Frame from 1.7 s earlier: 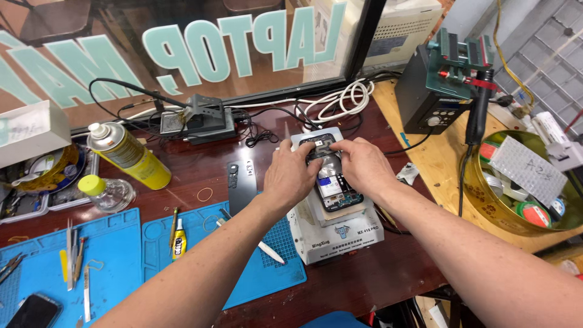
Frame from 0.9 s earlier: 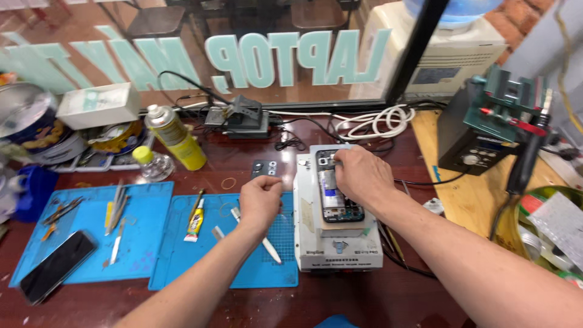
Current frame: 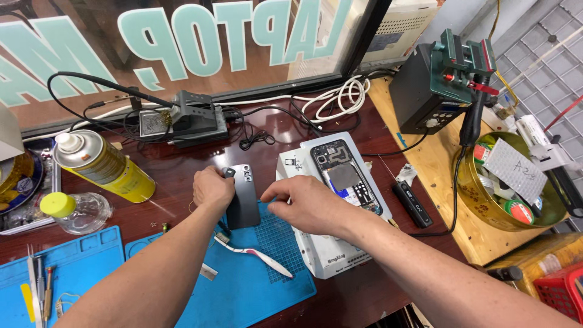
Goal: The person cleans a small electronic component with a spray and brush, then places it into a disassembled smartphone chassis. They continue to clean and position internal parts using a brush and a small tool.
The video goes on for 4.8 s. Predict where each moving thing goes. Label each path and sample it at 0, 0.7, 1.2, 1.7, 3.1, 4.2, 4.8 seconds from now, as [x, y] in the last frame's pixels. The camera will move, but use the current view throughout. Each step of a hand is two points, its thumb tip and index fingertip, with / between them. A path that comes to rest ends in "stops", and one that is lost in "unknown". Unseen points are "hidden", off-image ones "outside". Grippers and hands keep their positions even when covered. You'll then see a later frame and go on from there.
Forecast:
small black phone component: [228, 173] [162, 240] [193, 278] [175, 231] [44, 242] [51, 243] [90, 245]
white and pink toothbrush: [256, 253] [245, 247] [246, 220] [239, 167] [69, 136] [76, 136] [150, 174]
left hand: [232, 180]/[220, 176] [178, 225]/[175, 220] [190, 239]/[193, 234] [174, 187]/[191, 192] [88, 205]/[100, 205] [94, 201]/[106, 202] [128, 196]/[136, 204]
right hand: [271, 209]/[263, 201] [255, 256]/[252, 242] [242, 226]/[232, 220] [237, 180]/[222, 171] [89, 154]/[55, 126] [82, 144]/[56, 120] [159, 196]/[123, 154]

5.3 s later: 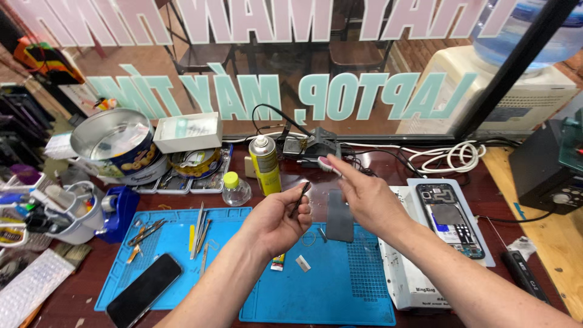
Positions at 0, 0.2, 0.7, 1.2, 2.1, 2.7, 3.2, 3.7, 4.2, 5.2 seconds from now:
small black phone component: [299, 198] [297, 201] [298, 209] [295, 217] [298, 212] [298, 213] [296, 215] [299, 213] stops
white and pink toothbrush: [340, 174] [325, 188] [318, 196] [315, 209] [329, 189] [323, 196] [326, 194] [330, 192] [333, 192] [321, 202]
left hand: [300, 185]/[304, 191] [299, 183]/[307, 183] [305, 190]/[308, 192] [301, 197]/[306, 198] [298, 201]/[307, 197] [298, 201]/[305, 198] [297, 205]/[304, 199] [297, 204]/[306, 198] [301, 204]/[308, 199] [306, 195]/[313, 193]
right hand: [334, 191]/[318, 163] [328, 196]/[313, 166] [332, 204]/[314, 175] [330, 206]/[310, 178] [334, 207]/[315, 179] [331, 211]/[315, 185] [333, 209]/[317, 182] [337, 207]/[318, 181] [341, 214]/[321, 183] [338, 213]/[324, 187]

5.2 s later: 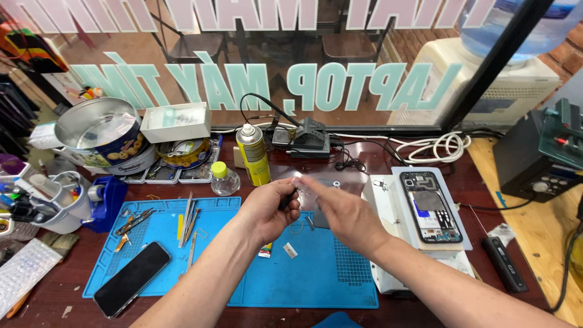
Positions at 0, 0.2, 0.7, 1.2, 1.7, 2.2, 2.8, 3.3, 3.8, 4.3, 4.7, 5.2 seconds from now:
small black phone component: [288, 198] [290, 198] [279, 197] [279, 201] [351, 203] [432, 229] [439, 239] [431, 240] [435, 243] stops
white and pink toothbrush: [309, 189] [314, 188] [344, 206] [321, 245] [333, 256] stops
disassembled smartphone chassis: [430, 206] [430, 206] [430, 206] [430, 206] [430, 206] [430, 206] [446, 215] [437, 215] stops
left hand: [294, 182]/[301, 181] [294, 184]/[303, 180] [279, 188]/[286, 181] [270, 193]/[271, 194] [341, 205]/[344, 194] [423, 228]/[418, 227] [434, 237]/[425, 238] [428, 239]/[419, 239] [430, 242]/[414, 233] [434, 241]/[413, 233] [438, 242]/[415, 234] [439, 242]/[416, 234]
right hand: [325, 199]/[310, 173] [323, 197]/[308, 169] [341, 211]/[335, 192] [314, 241]/[315, 232] [366, 204]/[362, 207] [453, 225]/[449, 224] [460, 235]/[460, 234] [453, 240]/[457, 239] [453, 243]/[463, 236] [462, 237]/[459, 237] [459, 239]/[459, 236] [461, 245]/[459, 237]

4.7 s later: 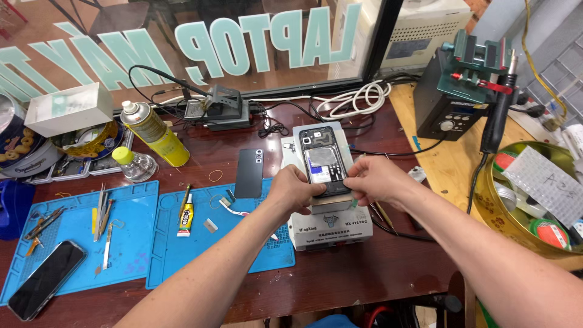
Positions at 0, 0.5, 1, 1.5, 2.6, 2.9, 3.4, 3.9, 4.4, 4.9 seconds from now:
left hand: [325, 188]/[305, 184] [325, 188]/[307, 184] [340, 192]/[306, 182] [340, 192]/[306, 183] [307, 178]/[304, 176] [304, 174]/[302, 173] [320, 181]/[296, 147] [326, 188]/[291, 150] [323, 186]/[294, 156] [324, 183]/[294, 154]
right hand: [344, 181]/[347, 179] [345, 186]/[347, 180] [345, 190]/[349, 184] [349, 190]/[350, 182] [347, 168]/[347, 169] [349, 169]/[349, 169] [340, 178]/[352, 156] [339, 182]/[346, 157] [345, 179]/[348, 173] [340, 179]/[344, 169]

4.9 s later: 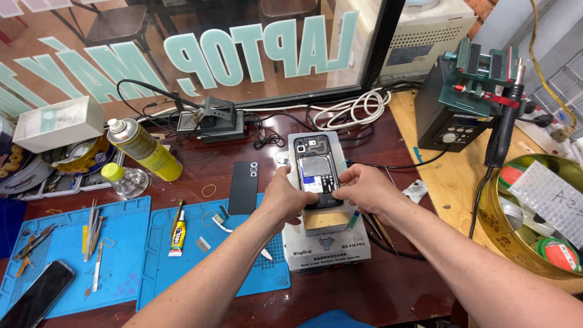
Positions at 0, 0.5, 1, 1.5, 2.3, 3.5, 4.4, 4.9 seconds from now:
brass precision screwdriver: [383, 232] [383, 232] [383, 232] [383, 232] [383, 232] [381, 218] [362, 158] [360, 160]
left hand: [316, 199]/[287, 167] [321, 197]/[288, 167] [324, 198]/[281, 161] [308, 201]/[282, 164] [309, 206]/[284, 169] [270, 198]/[268, 196] [279, 158]/[281, 151] [279, 160]/[279, 156]
right hand: [334, 194]/[338, 184] [340, 201]/[339, 183] [337, 200]/[336, 183] [331, 200]/[337, 182] [333, 202]/[340, 185] [377, 222]/[383, 218] [356, 158]/[359, 158] [354, 159]/[356, 159]

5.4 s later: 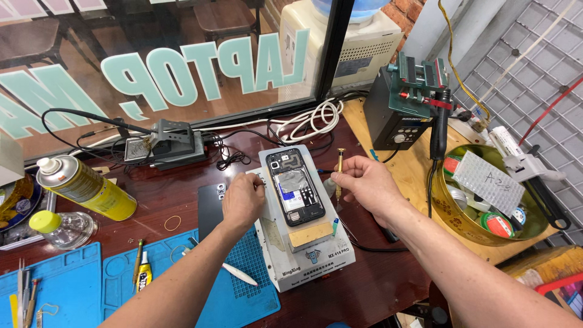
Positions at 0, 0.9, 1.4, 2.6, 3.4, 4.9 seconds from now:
brass precision screwdriver: [339, 176] [330, 200] [326, 211] [309, 151] [311, 160] [293, 150]
left hand: [261, 186]/[260, 187] [264, 193]/[263, 190] [264, 193]/[262, 193] [277, 188]/[275, 181] [280, 193]/[278, 187] [276, 184]/[282, 140]
right hand: [333, 175]/[334, 175] [326, 210]/[323, 202] [321, 221]/[322, 208] [304, 147]/[316, 116] [307, 157]/[319, 125] [294, 150]/[285, 124]

